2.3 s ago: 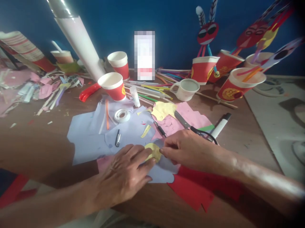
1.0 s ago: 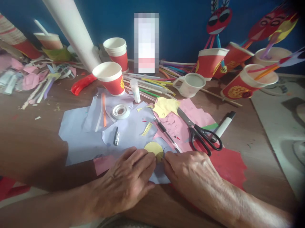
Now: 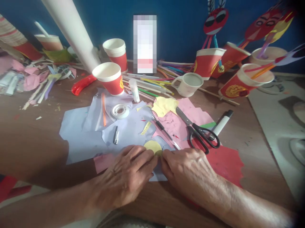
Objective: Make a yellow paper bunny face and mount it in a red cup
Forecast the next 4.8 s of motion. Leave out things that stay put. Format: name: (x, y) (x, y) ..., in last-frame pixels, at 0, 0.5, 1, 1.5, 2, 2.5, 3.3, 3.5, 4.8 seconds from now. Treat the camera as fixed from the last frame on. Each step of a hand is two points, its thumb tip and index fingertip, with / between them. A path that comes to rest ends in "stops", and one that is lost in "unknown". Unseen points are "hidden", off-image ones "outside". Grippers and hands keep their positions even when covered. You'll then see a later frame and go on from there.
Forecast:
yellow paper ear strip: (146, 128) (146, 128) (146, 128) (146, 128) (146, 128) (144, 133) (174, 133) (177, 130) (164, 150)
left hand: (149, 169)/(157, 161) (151, 170)/(159, 163) (151, 170)/(158, 163) (138, 144)/(144, 144) (139, 133)/(138, 138) (136, 133)/(138, 139) (168, 146)/(170, 147) (179, 154)/(179, 149) (153, 141)/(156, 146)
right hand: (168, 157)/(171, 167) (186, 162)/(188, 172) (181, 172)/(165, 163) (175, 166)/(168, 171) (170, 160)/(169, 167) (170, 152)/(170, 157) (173, 138)/(174, 145) (177, 134)/(177, 140) (173, 147)/(175, 154)

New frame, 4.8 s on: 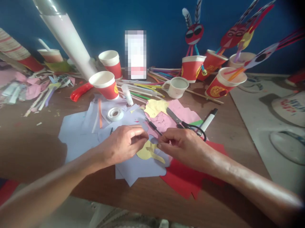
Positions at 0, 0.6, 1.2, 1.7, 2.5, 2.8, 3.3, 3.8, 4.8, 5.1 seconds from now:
yellow paper ear strip: (153, 146) (152, 147) (151, 149) (151, 148) (151, 149) (152, 149) (152, 148) (152, 148) (156, 149) (159, 150)
left hand: (145, 139)/(147, 143) (148, 143)/(149, 148) (148, 143)/(148, 147) (148, 142)/(147, 147) (150, 143)/(147, 147) (148, 144)/(148, 146) (150, 143)/(147, 147) (148, 140)/(146, 146) (141, 161)/(147, 144) (141, 157)/(147, 145)
right hand: (162, 144)/(164, 150) (162, 148)/(169, 157) (161, 148)/(169, 157) (162, 146)/(166, 155) (161, 147)/(166, 153) (161, 144)/(168, 152) (158, 161)/(162, 166) unknown

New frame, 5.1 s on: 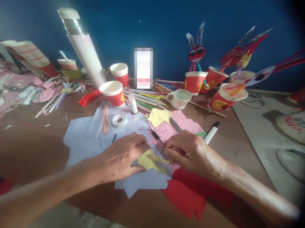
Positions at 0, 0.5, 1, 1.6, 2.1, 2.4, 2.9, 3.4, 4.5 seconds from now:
round yellow paper bunny face: (146, 159) (147, 160) (148, 162) (149, 163) (143, 126) (161, 135) (160, 136) (158, 140) (156, 141)
yellow paper ear strip: (160, 170) (161, 170) (161, 170) (163, 171) (154, 120) (168, 125) (166, 121) (157, 124) (152, 125)
yellow paper ear strip: (162, 160) (162, 161) (163, 161) (166, 164) (173, 140) (178, 126) (175, 122) (166, 123) (161, 124)
left hand: (143, 166)/(150, 154) (146, 154)/(146, 151) (141, 150)/(142, 153) (146, 154)/(146, 158) (139, 125)/(140, 128) (156, 147)/(162, 150) (146, 130)/(147, 133) (150, 133)/(146, 139) (149, 132)/(149, 136)
right hand: (165, 148)/(168, 155) (165, 146)/(171, 155) (167, 144)/(173, 155) (168, 142)/(171, 153) (177, 132)/(177, 153) (164, 138)/(167, 158) (164, 141)/(167, 152) (165, 144)/(166, 152) (166, 146)/(168, 150)

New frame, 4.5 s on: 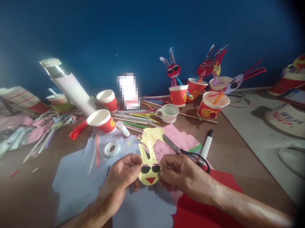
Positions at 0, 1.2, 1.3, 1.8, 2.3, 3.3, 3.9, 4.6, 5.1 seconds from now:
round yellow paper bunny face: (150, 174) (157, 182) (156, 181) (156, 181) (157, 181) (157, 181) (158, 182) (158, 181) (156, 181)
yellow paper ear strip: (143, 154) (151, 160) stops
yellow paper ear strip: (152, 153) (159, 157) (159, 157) (160, 157) (161, 157) (162, 156) (162, 157) (162, 157) (161, 160)
left hand: (140, 165)/(144, 165) (151, 178)/(148, 181) (152, 177)/(148, 181) (151, 177)/(149, 181) (151, 177)/(149, 181) (152, 177)/(147, 180) (153, 179)/(148, 183) (154, 180)/(147, 185) (156, 181)/(154, 175)
right hand: (162, 176)/(164, 182) (159, 164)/(165, 172) (159, 163)/(165, 172) (160, 162)/(166, 172) (160, 162)/(165, 173) (161, 161)/(168, 172) (161, 161)/(168, 172) (161, 161)/(169, 173) (160, 164)/(165, 174)

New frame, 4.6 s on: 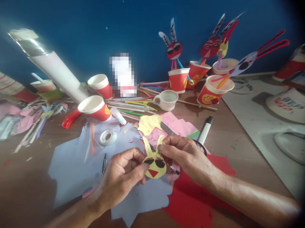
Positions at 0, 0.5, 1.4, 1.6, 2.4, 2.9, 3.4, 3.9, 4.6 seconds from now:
round yellow paper bunny face: (154, 166) (152, 166) (152, 173) (152, 173) (146, 172) (146, 171) (146, 171) (148, 170) (144, 173)
yellow paper ear strip: (147, 146) (147, 148) (145, 157) (144, 157) (146, 149) (146, 149) (147, 148) (145, 149) (142, 151)
yellow paper ear strip: (159, 143) (158, 146) (155, 149) (155, 150) (155, 148) (156, 148) (157, 147) (156, 148) (153, 153)
left hand: (150, 165)/(143, 170) (152, 166)/(150, 161) (152, 165)/(141, 172) (152, 166)/(143, 171) (155, 166)/(157, 173) (155, 165)/(159, 171) (154, 167)/(160, 173) (148, 162)/(151, 171) (151, 167)/(149, 169)
right hand: (158, 146)/(166, 158) (157, 150)/(162, 159) (154, 154)/(162, 166) (154, 154)/(162, 166) (151, 152)/(157, 162) (153, 152)/(158, 163) (152, 152)/(159, 163) (152, 153)/(157, 163) (152, 155)/(156, 169)

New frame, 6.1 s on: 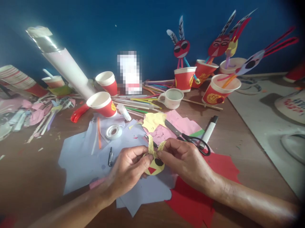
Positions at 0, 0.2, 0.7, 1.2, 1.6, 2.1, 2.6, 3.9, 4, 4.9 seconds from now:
round yellow paper bunny face: (154, 164) (154, 163) (153, 161) (154, 164) (152, 157) (152, 155) (151, 149) (151, 144) stops
yellow paper ear strip: (151, 144) (149, 143) (148, 142) (152, 143) (153, 138) (152, 137) (147, 132) (143, 128) (143, 129) (142, 131)
yellow paper ear strip: (161, 147) (159, 145) (158, 143) (161, 144) (164, 141) (162, 139) (155, 131) (152, 125) (152, 126) (150, 128)
left hand: (154, 155)/(153, 166) (153, 155)/(155, 162) (152, 152)/(153, 162) (155, 157)/(159, 154) (151, 154)/(148, 161) (151, 151)/(148, 160) (146, 144)/(148, 155) (140, 138)/(145, 146) (139, 137)/(145, 146) (150, 151)/(153, 154)
right hand: (158, 152)/(167, 162) (158, 150)/(161, 159) (158, 151)/(159, 155) (160, 152)/(167, 159) (159, 147)/(163, 158) (162, 142)/(164, 158) (158, 146)/(164, 159) (161, 142)/(164, 154) (161, 142)/(165, 156) (161, 147)/(160, 156)

